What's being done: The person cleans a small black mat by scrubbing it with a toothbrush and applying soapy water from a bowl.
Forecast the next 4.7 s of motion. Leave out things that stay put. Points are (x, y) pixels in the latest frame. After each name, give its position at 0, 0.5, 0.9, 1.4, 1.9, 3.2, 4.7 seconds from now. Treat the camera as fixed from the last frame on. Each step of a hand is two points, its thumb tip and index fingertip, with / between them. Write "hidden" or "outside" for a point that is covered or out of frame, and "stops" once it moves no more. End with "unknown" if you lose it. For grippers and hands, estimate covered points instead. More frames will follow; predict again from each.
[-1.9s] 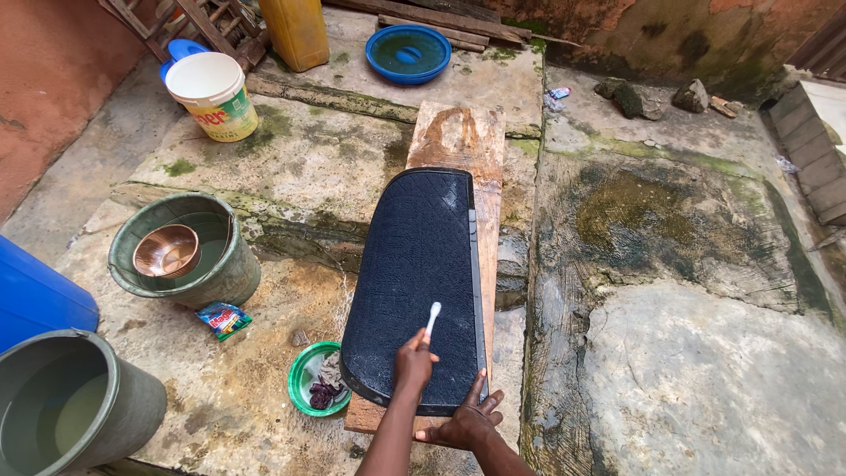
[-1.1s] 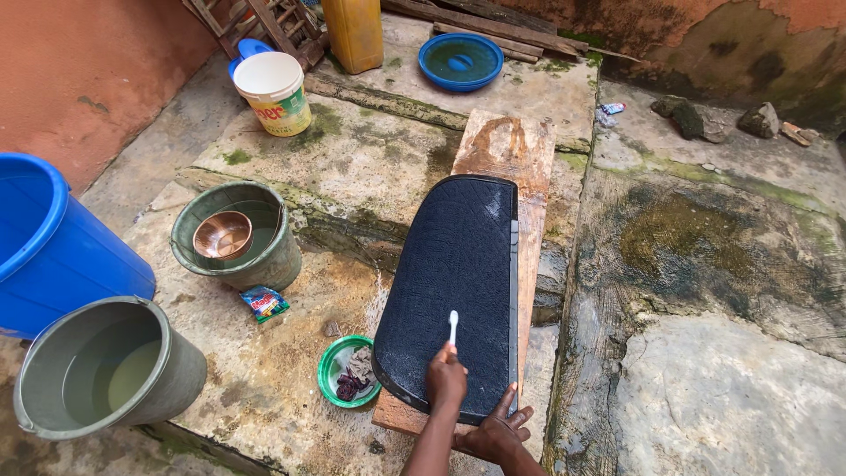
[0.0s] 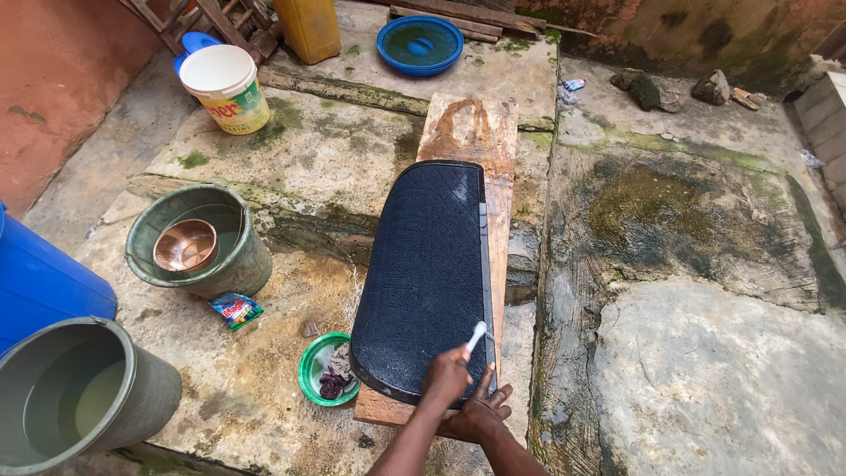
pink and white toothbrush: (469, 346) (447, 349) (454, 378) (426, 345) (444, 391) (485, 411) (423, 363)
left hand: (459, 352)/(460, 342) (442, 365)/(445, 357) (437, 386)/(443, 378) (420, 368)/(421, 360) (434, 412)/(433, 395) (487, 439)/(479, 417) (412, 371)/(416, 360)
right hand: (428, 431)/(479, 372) (429, 433)/(474, 377) (429, 432)/(477, 373) (430, 433)/(493, 374) (430, 429)/(486, 376) (499, 395)/(490, 366) (498, 384)/(480, 346)

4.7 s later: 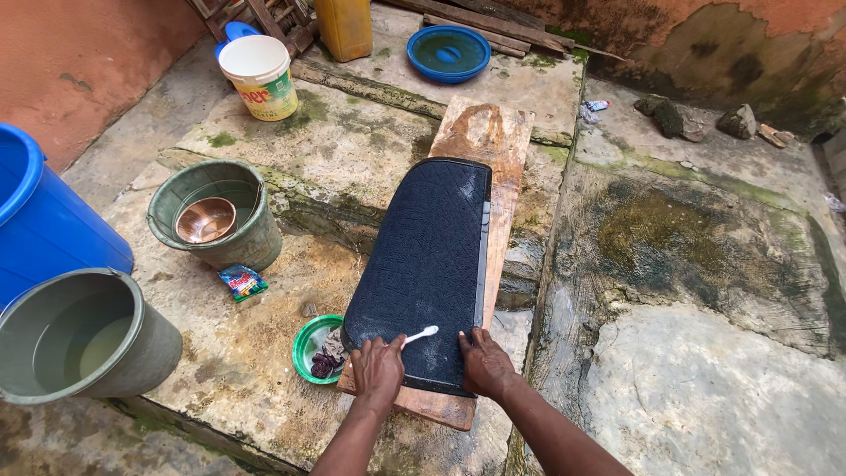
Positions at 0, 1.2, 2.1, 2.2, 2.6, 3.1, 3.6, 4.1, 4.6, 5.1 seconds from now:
pink and white toothbrush: (407, 340) (398, 320) (395, 312) (393, 301) (430, 275) (444, 234) (417, 223) (407, 291) (425, 306) (414, 321)
left hand: (396, 346)/(401, 337) (394, 335)/(393, 318) (386, 321)/(387, 312) (383, 315)/(387, 304) (418, 278)/(433, 279) (439, 237)/(451, 237) (413, 231)/(424, 226) (396, 295)/(412, 292) (405, 315)/(414, 301) (312, 298)/(317, 286)
right hand: (475, 366)/(462, 330) (459, 358)/(456, 323) (432, 313)/(464, 301) (431, 314)/(465, 302) (431, 317)/(465, 306) (433, 318)/(466, 303) (433, 319)/(467, 303) (432, 317)/(467, 304) (425, 308)/(457, 294) (423, 308)/(448, 293)

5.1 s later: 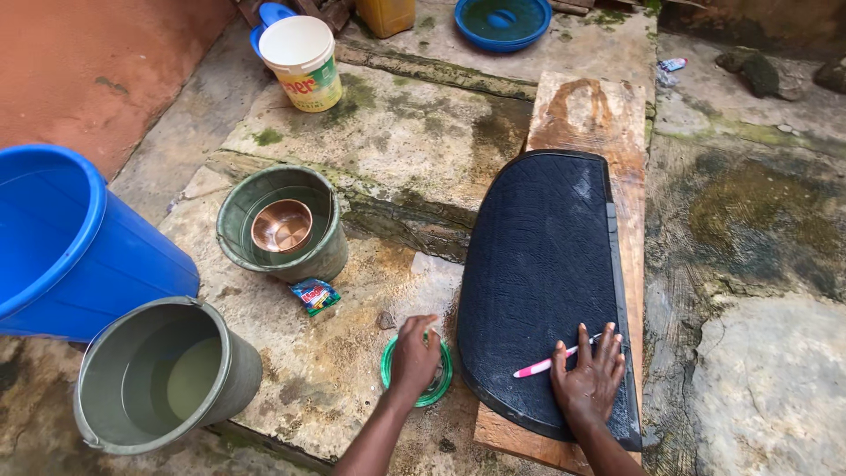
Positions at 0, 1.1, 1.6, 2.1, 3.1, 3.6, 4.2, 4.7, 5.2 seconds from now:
copper-coloured bowl: (282, 226) (274, 214) (258, 214) (283, 207) (551, 336) (557, 323) (568, 199) (545, 268) (352, 256)
left hand: (434, 337)/(434, 321) (283, 224)/(286, 229) (281, 227)/(249, 216) (270, 222)/(247, 214) (524, 348)/(514, 319) (565, 361)/(528, 357) (586, 237)/(552, 228) (556, 318)/(528, 307) (335, 279)/(339, 283)

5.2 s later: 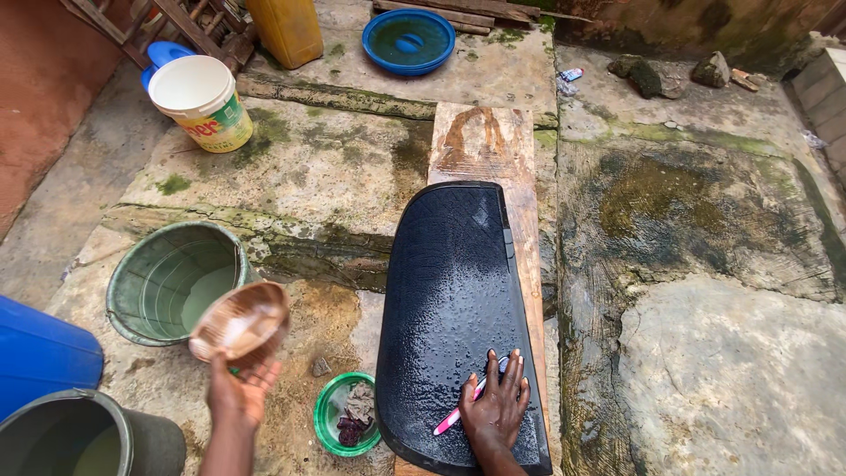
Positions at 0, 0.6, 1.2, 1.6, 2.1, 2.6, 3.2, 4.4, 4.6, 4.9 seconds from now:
pink and white toothbrush: (468, 399) (468, 399) (468, 399) (468, 399) (468, 399) (468, 399) (468, 399) (475, 419) (432, 381) (470, 359)
copper-coloured bowl: (241, 324) (186, 311) (189, 298) (237, 281) (399, 261) (414, 342) (181, 294) stops
left hand: (223, 353)/(233, 353) (183, 300)/(136, 331) (158, 304)/(159, 313) (195, 298)/(178, 291) (404, 292)/(357, 274) (417, 404)/(376, 381) (212, 329)/(226, 332) (460, 429)/(461, 432) (445, 397)/(451, 406) (464, 367)/(472, 382)
right hand: (473, 378)/(495, 351) (483, 379)/(501, 354) (497, 371)/(509, 348) (475, 379)/(492, 353) (471, 384)/(495, 357) (474, 395)/(492, 364) (467, 433)/(483, 397) (493, 441)/(514, 415) (496, 434)/(519, 406) (494, 432)/(517, 405)

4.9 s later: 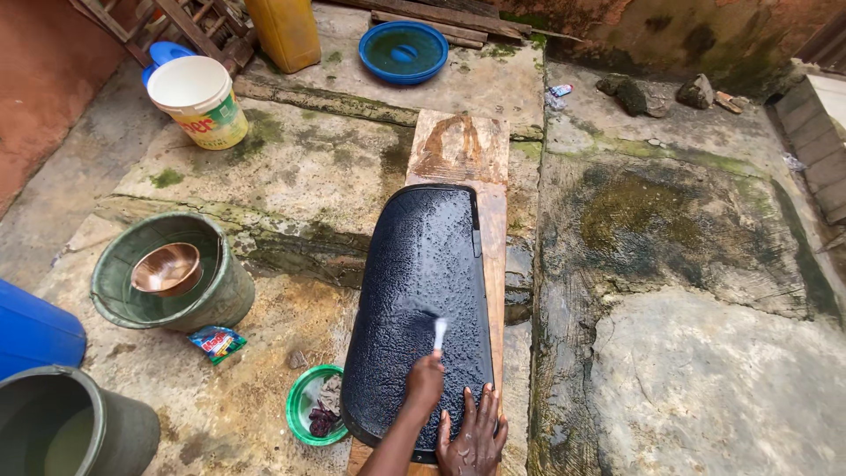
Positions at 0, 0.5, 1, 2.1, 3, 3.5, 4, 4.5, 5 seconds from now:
pink and white toothbrush: (438, 346) (424, 349) (433, 330) (428, 454) (471, 469) (430, 461) (459, 461) (423, 447) (470, 467)
left hand: (431, 354)/(438, 368) (419, 358)/(424, 381) (434, 342)/(434, 358) (425, 468)/(428, 473) outside outside/(436, 475) (448, 469)/(449, 472) (429, 461)/(436, 463) outside
right hand: (450, 413)/(475, 390) (449, 415)/(474, 389) (451, 415)/(474, 387) (455, 442)/(470, 395) outside/(477, 431) outside/(478, 426) outside/(477, 421) outside/(483, 419) (509, 465)/(498, 415)

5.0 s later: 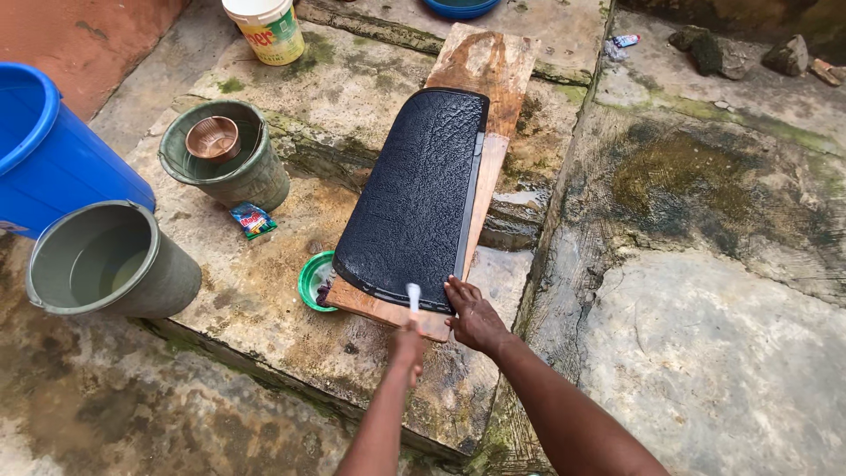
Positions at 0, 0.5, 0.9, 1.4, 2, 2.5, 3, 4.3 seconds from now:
pink and white toothbrush: (414, 312) (414, 317) (410, 315) (389, 307) (438, 304) (426, 295) (411, 274) (425, 251)
left hand: (408, 324)/(420, 333) (410, 329)/(425, 345) (393, 325)/(413, 340) (394, 318)/(407, 327) (413, 311)/(424, 325) (412, 301)/(426, 318) (413, 284)/(427, 300) (420, 258)/(427, 272)

